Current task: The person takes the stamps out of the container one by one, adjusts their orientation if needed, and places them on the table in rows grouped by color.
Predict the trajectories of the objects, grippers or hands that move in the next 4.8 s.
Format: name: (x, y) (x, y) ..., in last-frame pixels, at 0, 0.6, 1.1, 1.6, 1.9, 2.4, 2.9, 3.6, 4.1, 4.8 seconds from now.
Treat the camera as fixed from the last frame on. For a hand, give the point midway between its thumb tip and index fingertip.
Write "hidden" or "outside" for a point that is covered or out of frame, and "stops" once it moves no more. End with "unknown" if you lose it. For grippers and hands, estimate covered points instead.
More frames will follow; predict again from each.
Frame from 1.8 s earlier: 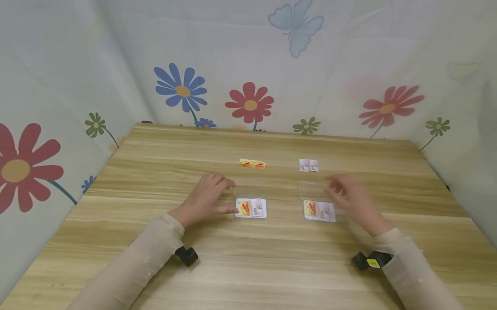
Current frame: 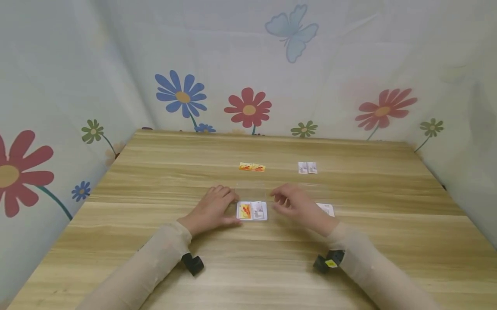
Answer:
right hand: (266, 199) (257, 202) (250, 203) (245, 204) (244, 206) (241, 207) (241, 209) (241, 207) (239, 203) (245, 199)

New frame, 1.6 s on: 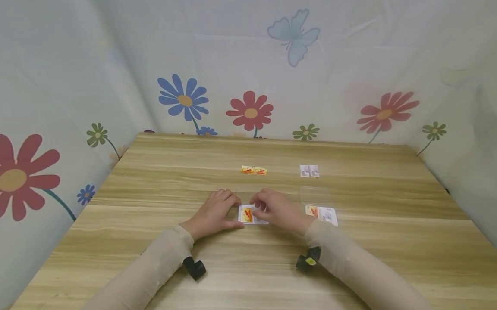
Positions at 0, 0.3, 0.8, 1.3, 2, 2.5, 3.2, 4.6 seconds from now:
yellow and red stamp: (248, 214) (248, 214) (248, 214) (248, 213) (249, 212) (249, 213) (250, 210) (258, 184)
right hand: (247, 207) (245, 209) (242, 211) (242, 212) (243, 210) (241, 206) (246, 203) (258, 181)

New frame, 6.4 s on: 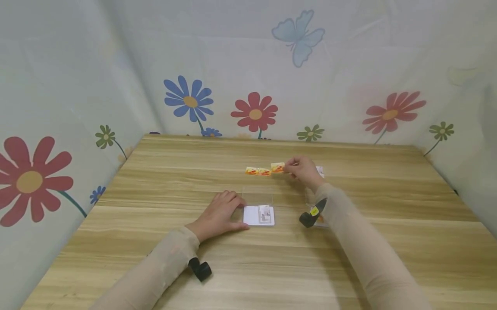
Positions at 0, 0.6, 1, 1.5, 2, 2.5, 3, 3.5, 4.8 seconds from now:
right hand: (279, 168) (281, 173) (280, 175) (280, 176) (282, 172) (283, 166) (281, 165) (278, 169) (270, 188)

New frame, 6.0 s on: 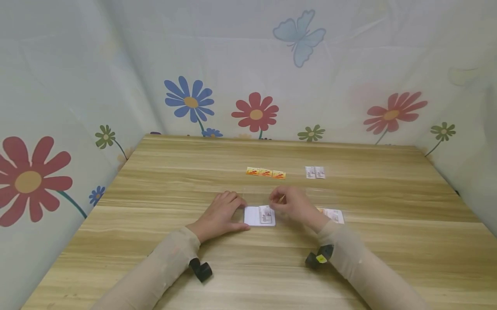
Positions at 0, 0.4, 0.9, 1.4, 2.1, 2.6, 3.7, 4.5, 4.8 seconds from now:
white and pale purple stamp: (266, 215) (266, 215) (265, 214) (265, 214) (267, 215) (268, 210) (284, 192) (302, 177) (308, 175)
right hand: (265, 203) (264, 205) (262, 207) (262, 208) (263, 207) (266, 201) (281, 182) (299, 169) (304, 166)

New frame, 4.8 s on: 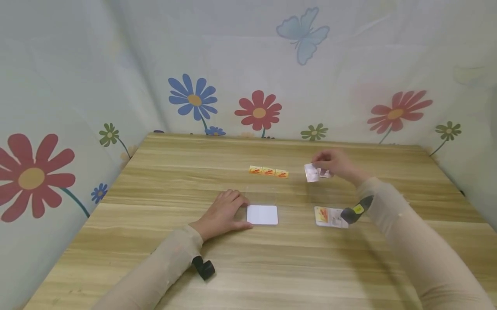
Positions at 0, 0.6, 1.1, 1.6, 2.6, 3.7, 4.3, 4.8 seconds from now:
white and pale purple stamp: (311, 173) (322, 170) (328, 170) (333, 170) stops
left hand: (246, 214) (246, 214) (246, 214) (246, 214) (246, 214) (246, 213) (248, 211) (253, 204)
right hand: (307, 165) (317, 162) (323, 162) (327, 163) (329, 167) stops

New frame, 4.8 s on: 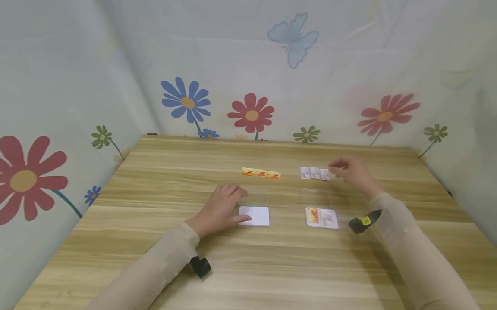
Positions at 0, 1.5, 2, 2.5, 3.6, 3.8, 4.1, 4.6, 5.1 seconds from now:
left hand: (244, 205) (277, 205) (288, 207) (297, 212) (301, 216) stops
right hand: (323, 168) (318, 189) (315, 195) (314, 201) (307, 207) stops

